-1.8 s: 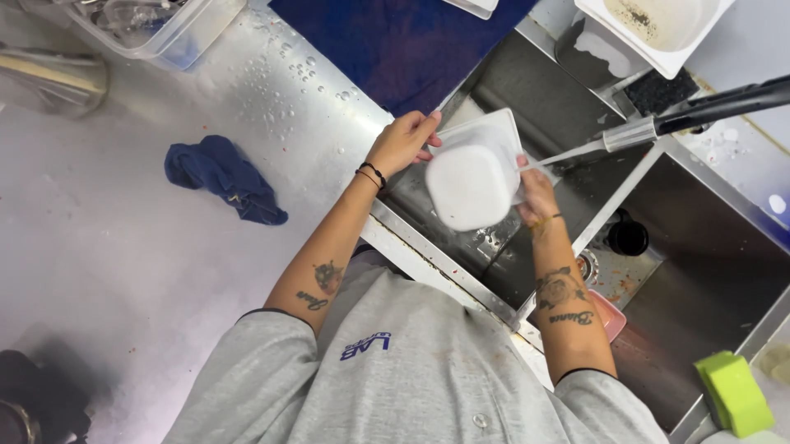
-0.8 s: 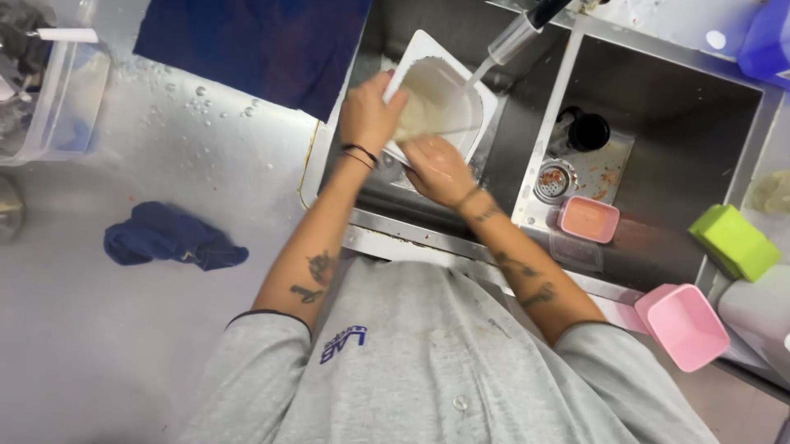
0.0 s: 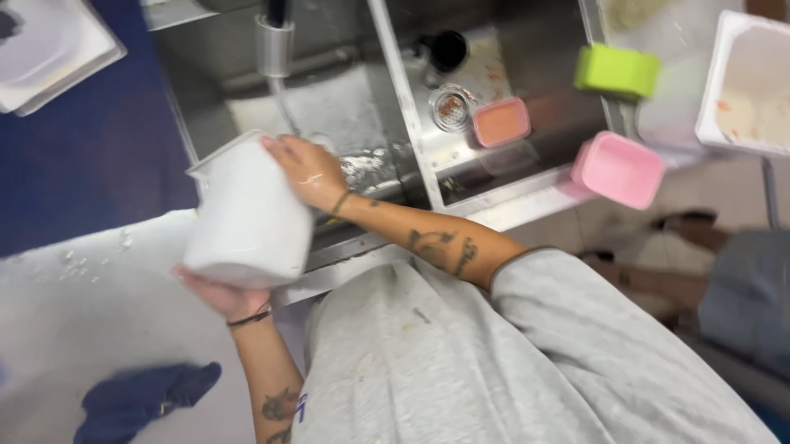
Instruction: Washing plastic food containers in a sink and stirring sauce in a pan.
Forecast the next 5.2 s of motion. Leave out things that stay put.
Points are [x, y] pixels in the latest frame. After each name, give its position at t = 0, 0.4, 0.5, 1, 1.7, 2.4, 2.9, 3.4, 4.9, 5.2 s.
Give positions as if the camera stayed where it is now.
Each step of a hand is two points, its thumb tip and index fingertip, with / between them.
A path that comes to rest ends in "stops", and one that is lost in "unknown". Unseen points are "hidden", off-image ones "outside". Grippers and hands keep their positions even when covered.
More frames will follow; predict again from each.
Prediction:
white square plastic tub: [251, 212] [185, 191] [162, 188] outside [44, 3] hidden hidden hidden hidden hidden
pink plastic container: [620, 170] [620, 170] [620, 170] [620, 170] [620, 170] [432, 161] [324, 233] [256, 171] [331, 100] [330, 102]
small pink plastic container: [501, 122] [501, 122] [501, 122] [501, 122] [501, 122] [501, 122] [500, 113] [426, 85] [304, 176] [304, 176]
dark grey scouring pad: outside outside outside outside outside outside outside hidden [344, 29] [379, 86]
left hand: [182, 250]/[210, 206] [163, 247]/[186, 197] [135, 245]/[144, 199] outside [319, 182]/[301, 168] [425, 156]/[419, 147] [308, 250]/[298, 240] [229, 190]/[220, 183] [274, 106]/[294, 100] [282, 111]/[292, 103]
right hand: [269, 141]/[274, 158] [219, 161]/[220, 106] [189, 189]/[179, 119] outside [557, 177]/[554, 165] [493, 121]/[480, 108] [459, 142]/[461, 142] [473, 139]/[448, 140] [356, 38]/outside [423, 64]/[396, 73]

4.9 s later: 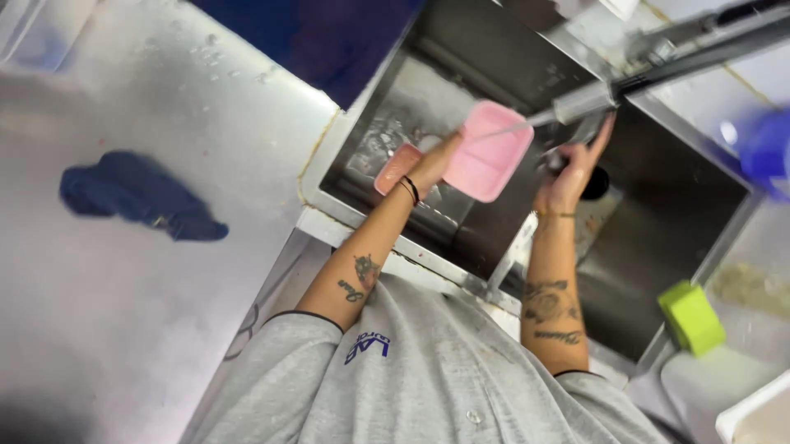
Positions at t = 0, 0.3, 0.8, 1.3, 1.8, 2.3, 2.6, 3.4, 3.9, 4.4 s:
pink plastic container: [486, 150] [491, 150] [515, 152] [507, 167] [440, 158] [484, 161] [471, 159] [475, 182] [478, 160] [445, 159]
dark grey scouring pad: [575, 139] [554, 199] [519, 218] [483, 178] [441, 132] [480, 170] [469, 150] [487, 168] [461, 168] [480, 130]
left hand: [467, 128]/[472, 130] [460, 130]/[465, 127] [509, 172]/[536, 166] [481, 159]/[487, 133] [418, 143]/[418, 114] [466, 157]/[465, 142] [459, 159]/[461, 142] [467, 158]/[461, 146] [464, 136]/[463, 128] [450, 111]/[452, 137]
right hand: [563, 143]/[616, 115] [589, 209]/[564, 193] [520, 221]/[539, 203] [475, 177]/[469, 180] [440, 128]/[444, 119] [462, 177]/[469, 175] [475, 148]/[476, 150] [489, 179]/[485, 165] [439, 171]/[447, 153] [453, 135]/[459, 129]

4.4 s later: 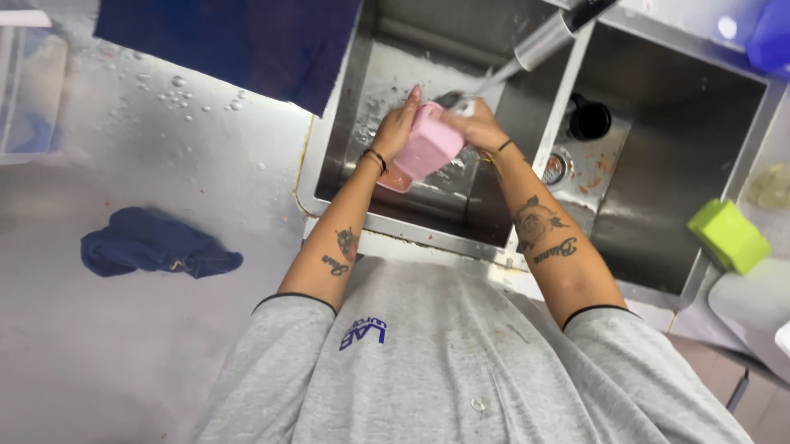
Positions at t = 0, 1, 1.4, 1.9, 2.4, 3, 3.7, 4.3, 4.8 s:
pink plastic container: [427, 142] [442, 112] [440, 113] [427, 107] [445, 110] [436, 89] [430, 106] [420, 107] [422, 87]
dark grey scouring pad: [454, 104] [444, 124] [483, 129] outside outside outside outside outside hidden
left hand: [419, 93]/[431, 117] [438, 95]/[453, 114] [456, 106]/[442, 100] [400, 87]/[424, 104] [447, 74]/[432, 67] [409, 72]/[434, 89] [390, 85]/[436, 106] [383, 89]/[421, 128] [390, 79]/[416, 102]
right hand: [431, 114]/[437, 106] [434, 127]/[447, 121] [488, 116]/[495, 118] [431, 53]/[431, 62] [451, 79]/[440, 66] [425, 149]/[430, 129] [406, 147]/[409, 128] [422, 141]/[427, 142] [420, 154]/[424, 134]

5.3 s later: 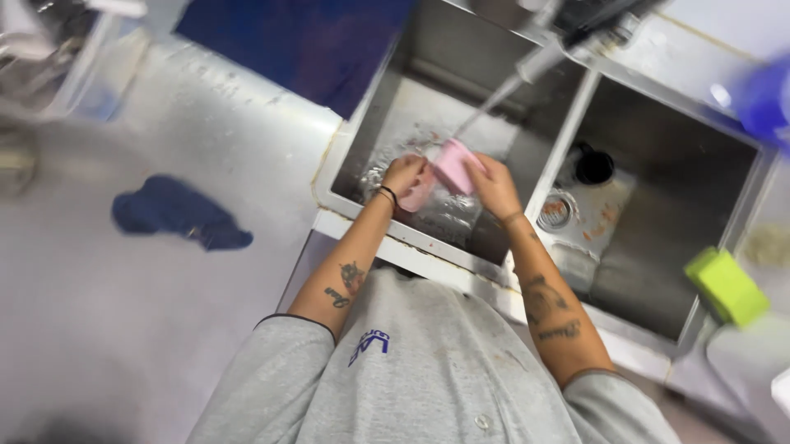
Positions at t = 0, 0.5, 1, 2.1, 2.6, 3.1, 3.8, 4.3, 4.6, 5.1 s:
pink plastic container: [457, 166] [457, 215] [414, 205] outside hidden hidden hidden hidden hidden hidden
small pink plastic container: [417, 189] [417, 189] [417, 189] [417, 189] [417, 189] [416, 165] [421, 133] [425, 107] stops
dark grey scouring pad: [580, 13] [580, 13] [580, 13] [580, 13] [580, 13] [580, 13] [580, 13] [580, 13] outside [534, 77]
clear dish soap bottle: [768, 243] [768, 243] [768, 243] [768, 243] [768, 243] [768, 243] [768, 243] [768, 243] outside outside
left hand: [430, 158]/[423, 159] [403, 169]/[404, 161] [266, 176]/[277, 173] [180, 198]/[185, 191] [181, 200]/[184, 197] [221, 220]/[220, 215] [435, 178]/[427, 157] [546, 61]/[559, 37] [577, 23]/outside [525, 64]/[518, 63]
right hand: [465, 162]/[462, 159] [465, 191]/[462, 192] [413, 180]/[414, 175] outside [349, 89]/[344, 84] [395, 196]/[410, 197] [449, 143]/[442, 133] [763, 210]/outside outside outside

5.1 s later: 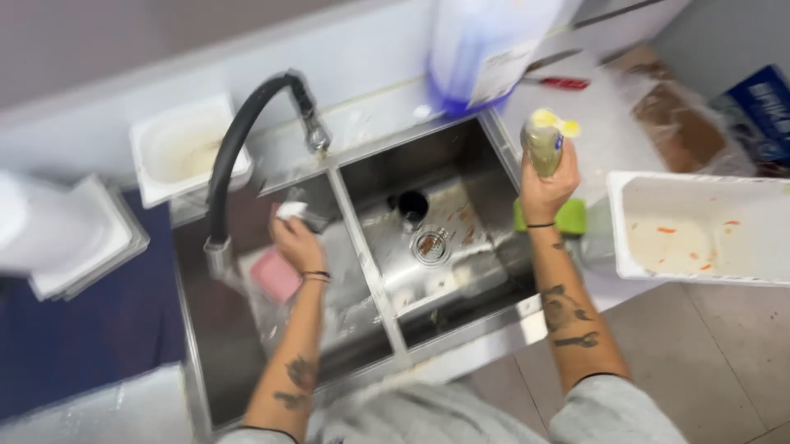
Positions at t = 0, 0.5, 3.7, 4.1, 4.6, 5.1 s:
small pink plastic container: [275, 275] [275, 275] [275, 275] [275, 275] [284, 277] [260, 307]
dark grey scouring pad: [301, 217] [347, 312] [338, 343] [310, 310] [343, 301] [254, 275]
clear dish soap bottle: [544, 143] [428, 260] [495, 151] stops
left hand: [288, 215]/[285, 217] [335, 326]/[339, 316] [304, 345]/[315, 327] [293, 295]/[298, 298] [270, 284]/[263, 282] [255, 320]/[235, 290]
right hand: [529, 149]/[551, 134] [375, 296]/[358, 300] [312, 285]/[297, 225] [319, 325]/[333, 304] [341, 301]/[361, 275] [255, 281]/[260, 233]

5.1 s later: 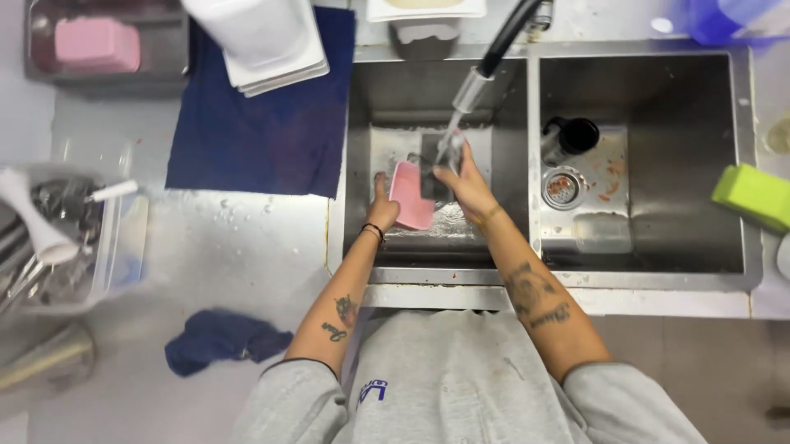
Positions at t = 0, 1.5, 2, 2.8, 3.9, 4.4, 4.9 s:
small pink plastic container: [411, 196] [459, 189] [455, 182] [450, 203] [458, 193] [458, 203] [453, 195]
dark grey scouring pad: [441, 164] [445, 215] [472, 186] [450, 222] [438, 214] [448, 212] [457, 209]
left hand: [401, 205]/[389, 171] [450, 181]/[450, 169] [450, 172]/[450, 174] [435, 182]/[424, 185] [441, 177]/[449, 201] [449, 190]/[453, 211] [438, 180]/[453, 200]
right hand: [430, 170]/[451, 126] [439, 230]/[439, 219] [451, 165]/[449, 165] [458, 238]/[447, 220] [446, 225]/[443, 222] [459, 213]/[465, 208] [447, 204]/[442, 188]

